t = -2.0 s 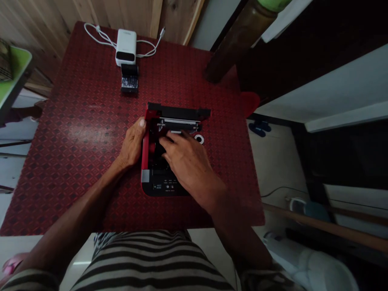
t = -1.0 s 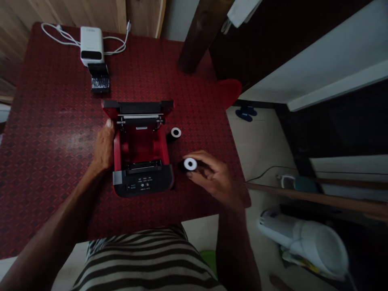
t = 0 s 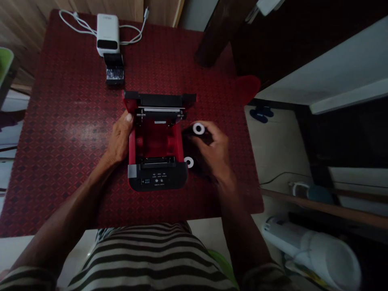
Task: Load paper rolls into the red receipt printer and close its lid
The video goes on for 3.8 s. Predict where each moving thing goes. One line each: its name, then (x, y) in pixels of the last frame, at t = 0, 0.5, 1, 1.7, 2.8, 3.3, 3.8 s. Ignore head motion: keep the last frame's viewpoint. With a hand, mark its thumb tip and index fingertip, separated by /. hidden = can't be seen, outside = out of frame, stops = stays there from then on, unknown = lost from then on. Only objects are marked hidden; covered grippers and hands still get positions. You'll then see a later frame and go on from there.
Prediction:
red and black receipt printer with hinged lid: (158, 144) (158, 144) (158, 144) (158, 144) (156, 148) (157, 151) (157, 153)
black paper roll with white end: (196, 130) (154, 149) (149, 144) (153, 147) hidden hidden hidden
left hand: (134, 110)/(144, 126) (131, 113)/(142, 124) (131, 112)/(142, 126) (129, 110)/(143, 113) (143, 153)/(135, 127) (133, 167)/(130, 140) (134, 169)/(130, 143)
right hand: (193, 136)/(191, 126) (162, 150)/(152, 153) (159, 140)/(149, 149) (160, 158)/(148, 170) (165, 175)/(153, 166) (166, 193)/(194, 159) (167, 189)/(195, 162)

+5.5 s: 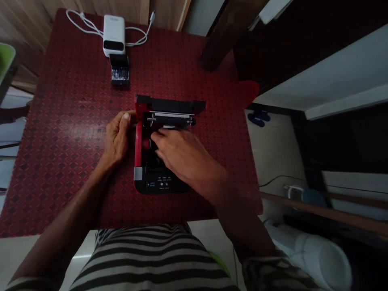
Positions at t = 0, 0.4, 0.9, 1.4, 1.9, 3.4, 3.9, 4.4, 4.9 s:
black paper roll with white end: (197, 164) (197, 164) (197, 164) (196, 163) (241, 168) (159, 150) (157, 151) hidden hidden
black paper roll with white end: (156, 145) (189, 148) (197, 134) stops
right hand: (158, 144)/(152, 147) (188, 151)/(184, 143) (192, 139)/(192, 131) (198, 167)/(193, 158) (216, 177)/(212, 160) (169, 161)/(151, 170) (167, 154)/(162, 169) (176, 173)/(164, 172) (175, 178)/(164, 176)

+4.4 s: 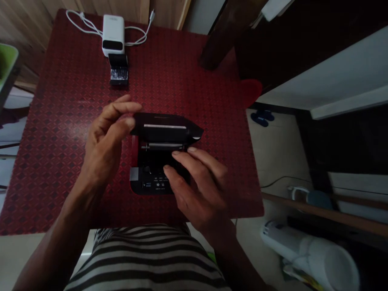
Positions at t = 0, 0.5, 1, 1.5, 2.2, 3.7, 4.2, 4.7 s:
black paper roll with white end: hidden hidden hidden hidden hidden hidden (254, 177) (216, 163)
left hand: (136, 119)/(138, 112) (144, 156)/(139, 125) (146, 159)/(138, 125) (139, 168)/(133, 135) (139, 165)/(134, 136) unknown
right hand: (173, 173)/(160, 172) (171, 178)/(160, 176) (166, 179)/(155, 173) (191, 192)/(191, 183) (173, 186)/(178, 172) unknown

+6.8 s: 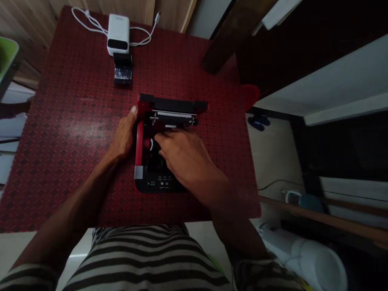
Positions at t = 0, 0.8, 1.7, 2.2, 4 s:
black paper roll with white end: (156, 146) (164, 152) hidden hidden (158, 146)
right hand: (161, 143)/(155, 148) (172, 160)/(159, 170) (169, 177)/(164, 169) (181, 191)/(189, 176) (155, 142)/(150, 144)

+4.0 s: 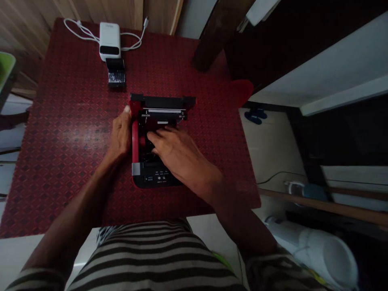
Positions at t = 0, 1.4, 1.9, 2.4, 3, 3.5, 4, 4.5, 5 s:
black paper roll with white end: (194, 164) (194, 164) (193, 162) (168, 153) (153, 145) (155, 144) (157, 146) hidden hidden
black paper roll with white end: (153, 143) (193, 128) stops
right hand: (151, 140)/(146, 143) (188, 140)/(189, 125) (190, 167)/(187, 158) (173, 154)/(164, 153) (155, 140)/(149, 146) (161, 156)/(150, 166) (165, 150)/(162, 163) (173, 172)/(160, 174) (167, 172)/(158, 172)

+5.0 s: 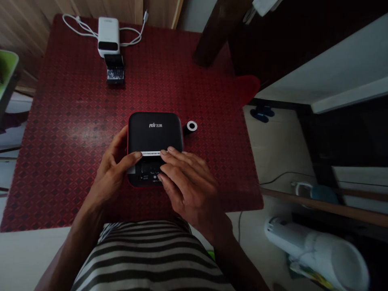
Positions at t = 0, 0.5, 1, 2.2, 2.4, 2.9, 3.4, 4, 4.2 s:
black paper roll with white end: hidden hidden hidden (154, 145) (151, 145) (151, 139) (239, 158) (186, 163) (186, 163)
left hand: (143, 151)/(136, 125) (131, 163)/(129, 138) (135, 162)/(132, 137) (131, 109)/(134, 122) (128, 109)/(132, 127) (129, 110)/(130, 129) (131, 110)/(129, 130) stops
right hand: (163, 171)/(154, 171) (180, 184)/(186, 169) (168, 181)/(175, 162) (163, 136)/(153, 134) (153, 142)/(148, 144) (152, 138)/(146, 138) (219, 166)/(229, 150) (190, 172)/(182, 154) (210, 162)/(199, 152)

